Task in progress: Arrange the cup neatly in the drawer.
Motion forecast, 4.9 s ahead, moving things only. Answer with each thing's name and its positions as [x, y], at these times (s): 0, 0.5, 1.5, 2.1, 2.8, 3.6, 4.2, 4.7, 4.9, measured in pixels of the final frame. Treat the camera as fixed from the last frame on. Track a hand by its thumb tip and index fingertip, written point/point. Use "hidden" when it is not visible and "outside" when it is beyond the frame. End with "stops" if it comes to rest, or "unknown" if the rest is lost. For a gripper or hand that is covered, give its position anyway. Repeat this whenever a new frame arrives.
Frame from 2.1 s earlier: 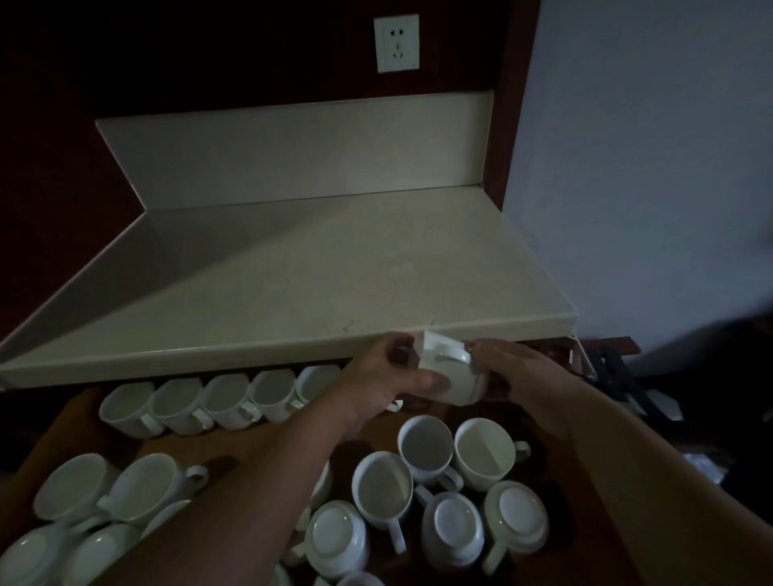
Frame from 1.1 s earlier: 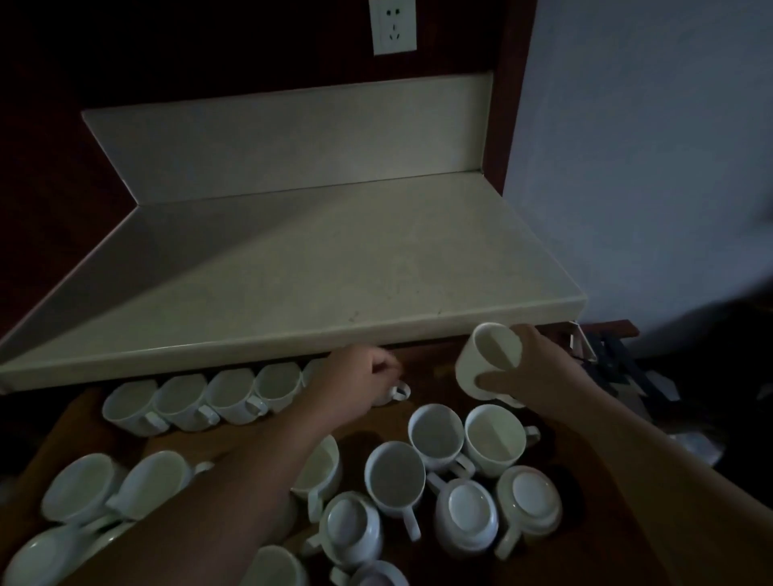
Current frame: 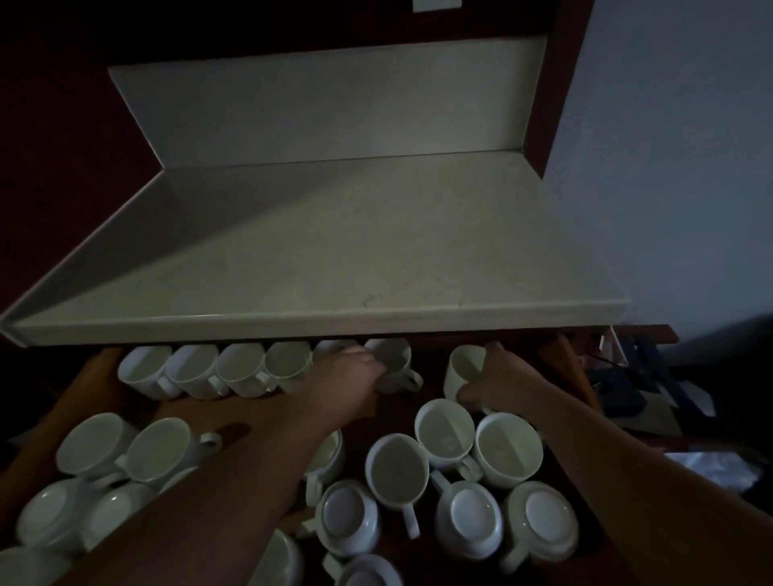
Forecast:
white ceramic cup: [467, 375] [439, 365] stops
white ceramic cup: [95, 446] [95, 446] [95, 446] [124, 448] [127, 436] [123, 412] [120, 411] [115, 416] [115, 416]
white ceramic cup: [161, 451] [161, 451] [161, 451] [144, 452] [156, 433] [140, 419] [147, 418] stops
white ceramic cup: [179, 482] [179, 482] [179, 482] [179, 482] [179, 482] [179, 482] [179, 482] [179, 482] [191, 513]
left hand: [382, 406]/[380, 382] [373, 396]/[374, 389] [193, 372]/[205, 372] [83, 474]/[112, 427] [96, 457]/[124, 394] [91, 436]/[111, 426] [95, 439]/[112, 409] [135, 460]/[151, 441] [167, 512]/[200, 475]
right hand: [461, 397]/[488, 347] [435, 389]/[459, 352] [344, 373]/[360, 383] [106, 477]/[156, 446] [119, 447]/[184, 403] [127, 444]/[151, 417] [145, 438]/[170, 405] [267, 420]/[283, 405] [293, 453]/[298, 442]

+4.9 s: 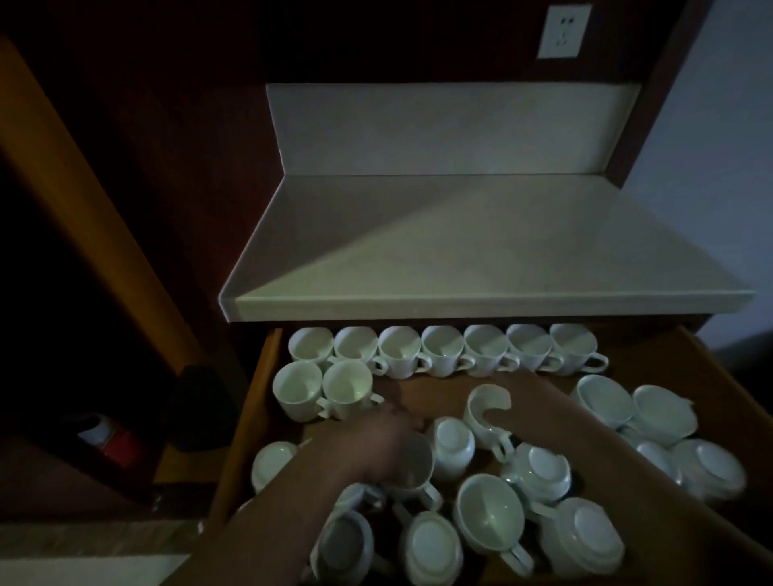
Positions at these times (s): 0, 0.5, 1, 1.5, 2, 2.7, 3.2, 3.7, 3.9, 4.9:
white ceramic cup: [411, 465] [414, 468] [420, 378] [417, 385] [419, 389] [417, 388] [406, 384] [405, 385] [403, 384] [415, 389]
white ceramic cup: [489, 414] [486, 413] [489, 414] [489, 412] [488, 411] [475, 390] [460, 381] [457, 380] [454, 378] [480, 389]
left hand: [405, 460]/[413, 433] [452, 510]/[437, 444] [439, 394]/[416, 345] [452, 405]/[425, 358] [450, 403]/[424, 362] [414, 402]/[416, 395] [404, 397]/[408, 396] [383, 405]/[389, 371] [389, 409]/[390, 376] [470, 460]/[469, 421]
right hand: [489, 415]/[490, 406] [481, 430]/[484, 378] [481, 431]/[484, 380] [477, 426]/[490, 369] [475, 431]/[489, 371] [466, 410]/[486, 363] [452, 409]/[462, 372] [451, 411]/[455, 385] [446, 408]/[455, 386] [574, 448]/[552, 396]

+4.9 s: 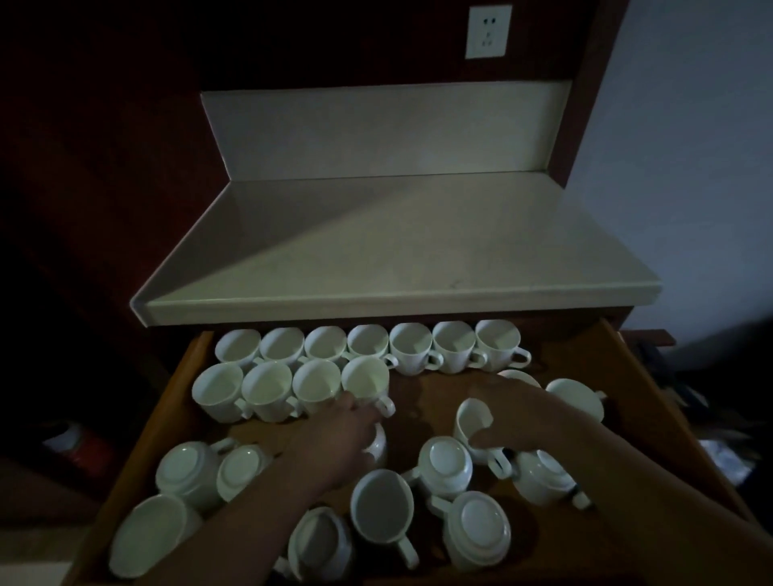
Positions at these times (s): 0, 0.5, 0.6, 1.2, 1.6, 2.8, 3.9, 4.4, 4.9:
white ceramic cup: [372, 445] [370, 446] [369, 445] [327, 366] [373, 355] [411, 366] [408, 380] stops
white ceramic cup: [476, 428] [464, 412] [461, 408] [447, 389] [448, 390] [454, 397] hidden [444, 379] [460, 388]
left hand: [372, 456]/[380, 418] [372, 462]/[384, 405] [367, 457]/[381, 399] [326, 376]/[309, 333] [367, 357]/[365, 348] [367, 388]/[373, 378] [370, 396]/[369, 394] [306, 403]/[317, 390] [341, 392]/[345, 389]

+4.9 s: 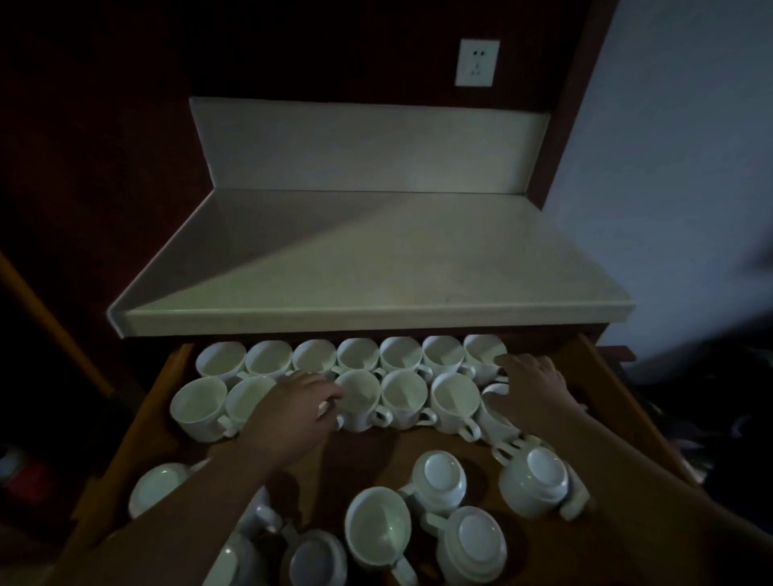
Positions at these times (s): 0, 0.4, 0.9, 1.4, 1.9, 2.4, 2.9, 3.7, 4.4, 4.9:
white ceramic cup: [498, 412] [498, 412] [506, 410] [500, 401] [497, 392] [496, 393] [498, 392] [494, 393] [492, 391] [502, 390]
left hand: [336, 407]/[340, 403] [458, 419]/[463, 401] [460, 414]/[456, 418] [462, 406]/[458, 407] [429, 414]/[426, 387] [428, 406]/[421, 389] [430, 403]/[433, 370] [451, 407]/[446, 382] [461, 408]/[449, 395] [266, 414]/[269, 384]
right hand: [484, 393]/[497, 359] [526, 417]/[534, 385] [507, 430]/[519, 388] [501, 417]/[510, 376] [493, 410]/[504, 372] [493, 408]/[505, 365] [539, 423]/[535, 387] [497, 405]/[508, 373] [502, 403]/[503, 365] [395, 380]/[404, 383]

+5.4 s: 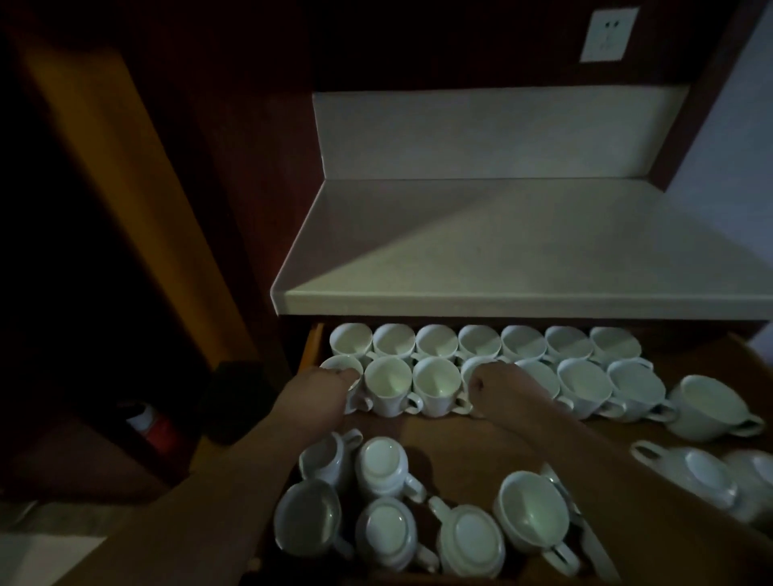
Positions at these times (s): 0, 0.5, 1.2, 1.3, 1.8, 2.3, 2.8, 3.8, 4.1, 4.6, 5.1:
white ceramic cup: [343, 378] [337, 379] [317, 395] stops
white ceramic cup: [383, 468] [383, 468] [386, 459] [387, 458] [398, 346] [395, 358] [395, 380] [411, 444] [411, 443] [411, 464] [411, 464]
white ceramic cup: [325, 462] [325, 462] [325, 462] [325, 462] [325, 462] [325, 462] [325, 462] [341, 464] [344, 427] [346, 333] [352, 385]
left hand: [341, 400]/[345, 382] [345, 398]/[349, 378] [347, 461]/[341, 443] [359, 444]/[355, 435] [396, 330]/[401, 330] [407, 314]/[408, 345] [383, 362]/[379, 380] [339, 472]/[341, 450] [346, 428]/[346, 384] [322, 310]/[354, 320] [353, 417]/[351, 332]

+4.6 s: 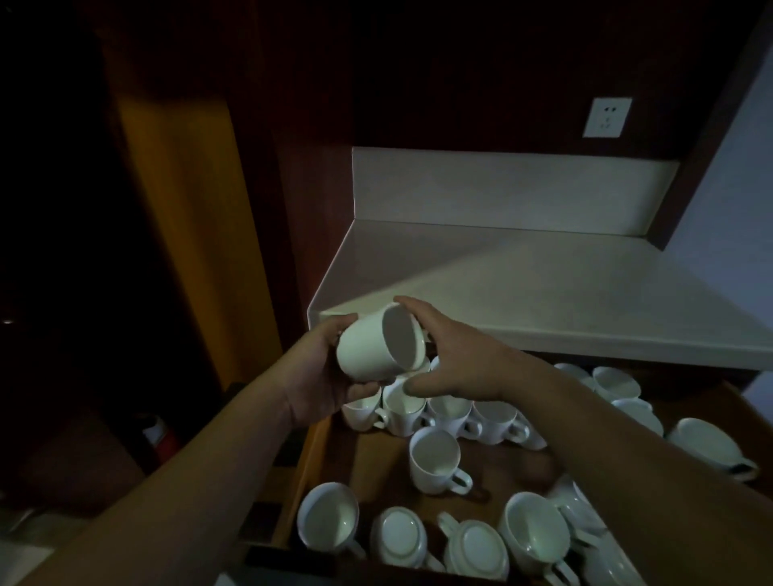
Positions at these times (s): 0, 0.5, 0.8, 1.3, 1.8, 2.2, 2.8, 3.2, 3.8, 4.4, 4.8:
white ceramic cup: [435, 460] [435, 460] [435, 460] [435, 460] [421, 449] [416, 449] [406, 441] [406, 441] [396, 438] stops
white ceramic cup: [380, 344] [379, 392] [372, 424] [368, 427] [364, 440] [364, 449] [363, 443] [362, 439] [354, 434] stops
left hand: [364, 323]/[387, 335] [382, 418]/[382, 346] [375, 460]/[378, 371] [372, 455]/[375, 381] [373, 459]/[374, 401] [373, 469]/[375, 407] [373, 464]/[375, 406] [367, 460]/[372, 441] [353, 450]/[356, 449] [360, 452]/[362, 451] [355, 456]/[356, 451]
right hand: [406, 386]/[389, 300] [363, 419]/[387, 389] [356, 442]/[377, 424] [361, 424]/[382, 410] [407, 463]/[436, 432] [413, 477]/[435, 431] [398, 468]/[423, 423] [409, 472]/[430, 457] [388, 469]/[411, 433] [397, 462]/[414, 439] [392, 465]/[410, 437]

